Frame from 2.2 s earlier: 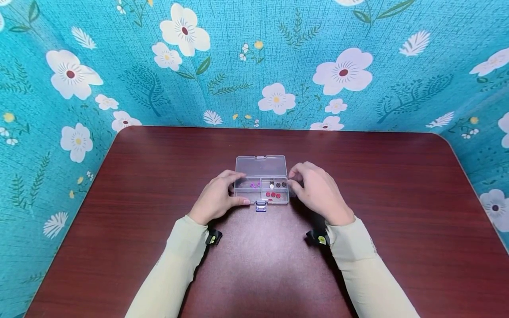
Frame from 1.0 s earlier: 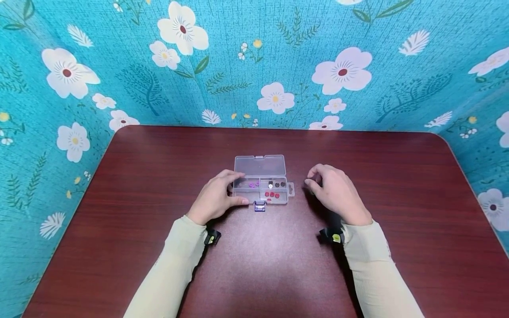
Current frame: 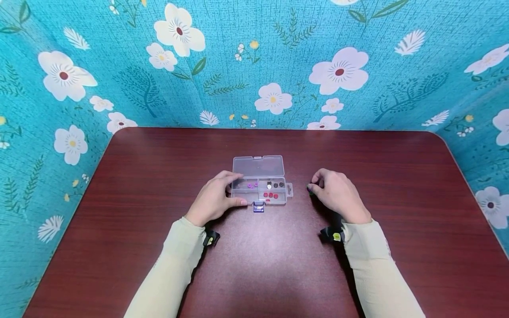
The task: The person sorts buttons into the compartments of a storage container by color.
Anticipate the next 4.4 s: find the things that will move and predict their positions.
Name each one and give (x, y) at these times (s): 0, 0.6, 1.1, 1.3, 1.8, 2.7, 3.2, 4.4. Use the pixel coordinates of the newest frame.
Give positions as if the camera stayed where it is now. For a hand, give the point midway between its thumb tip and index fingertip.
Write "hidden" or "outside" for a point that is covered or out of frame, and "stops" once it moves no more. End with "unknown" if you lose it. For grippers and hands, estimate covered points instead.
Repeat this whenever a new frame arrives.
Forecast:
small purple button: hidden hidden hidden hidden (309, 189) (311, 187) (309, 186) (298, 183)
right hand: (317, 186) (315, 189) (315, 190) (316, 190) (316, 191) (316, 189) (316, 188) (306, 184)

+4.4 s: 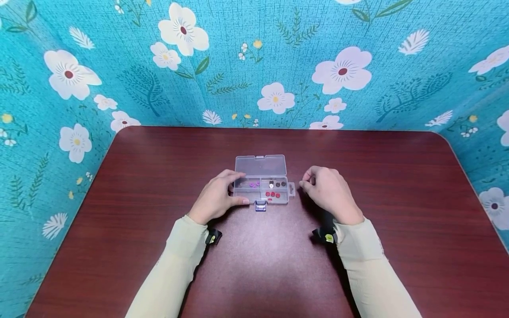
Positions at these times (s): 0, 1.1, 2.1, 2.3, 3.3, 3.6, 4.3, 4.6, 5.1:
small purple button: (301, 183) (276, 180) (263, 181) (259, 182) hidden hidden hidden (258, 185) (258, 185)
right hand: (308, 183) (283, 181) (267, 182) (265, 182) (259, 184) (259, 184) (266, 181) (274, 182) (288, 183)

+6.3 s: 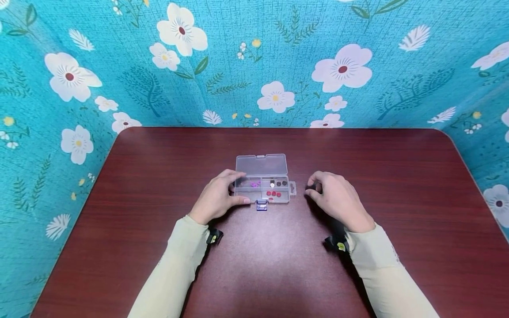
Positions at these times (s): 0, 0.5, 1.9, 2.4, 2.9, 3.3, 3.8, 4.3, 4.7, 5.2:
small green button: hidden hidden (322, 193) (322, 193) (322, 194) (321, 193) (318, 189) (308, 187) (297, 188) (282, 187)
right hand: (313, 190) (322, 193) (328, 196) (328, 197) (329, 197) (328, 196) (324, 192) (316, 189) (304, 189) (288, 189)

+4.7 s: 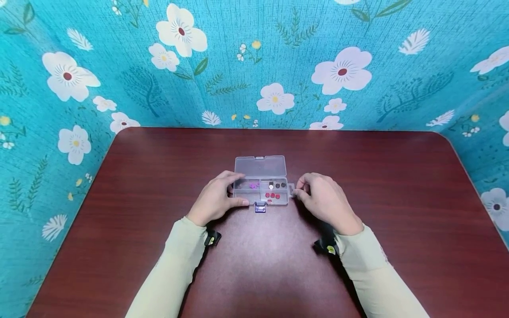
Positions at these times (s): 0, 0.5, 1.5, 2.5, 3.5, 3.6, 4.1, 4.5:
small green button: (296, 190) (281, 189) (261, 190) (256, 192) stops
right hand: (303, 191) (287, 191) (267, 192) (261, 192) (265, 193) (267, 192) (276, 191) (284, 190)

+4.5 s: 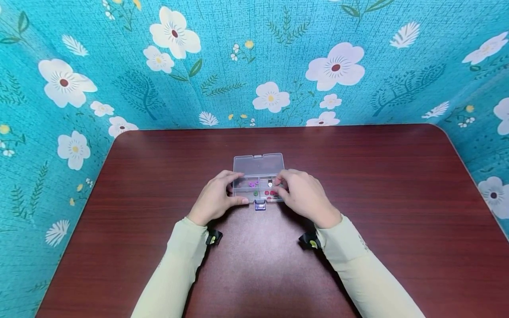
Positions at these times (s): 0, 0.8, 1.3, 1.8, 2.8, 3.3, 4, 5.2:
right hand: (282, 187) (297, 188) (308, 190) (315, 191) (320, 191) stops

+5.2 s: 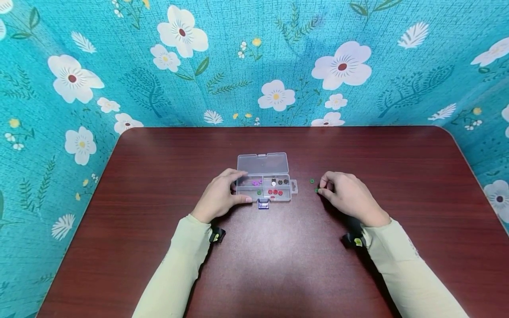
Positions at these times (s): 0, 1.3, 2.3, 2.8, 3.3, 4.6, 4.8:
small green button: (320, 188) (299, 187) (278, 190) (270, 190) (262, 190) hidden hidden
right hand: (326, 190) (305, 189) (284, 191) (275, 191) (267, 192) (261, 192) (261, 192)

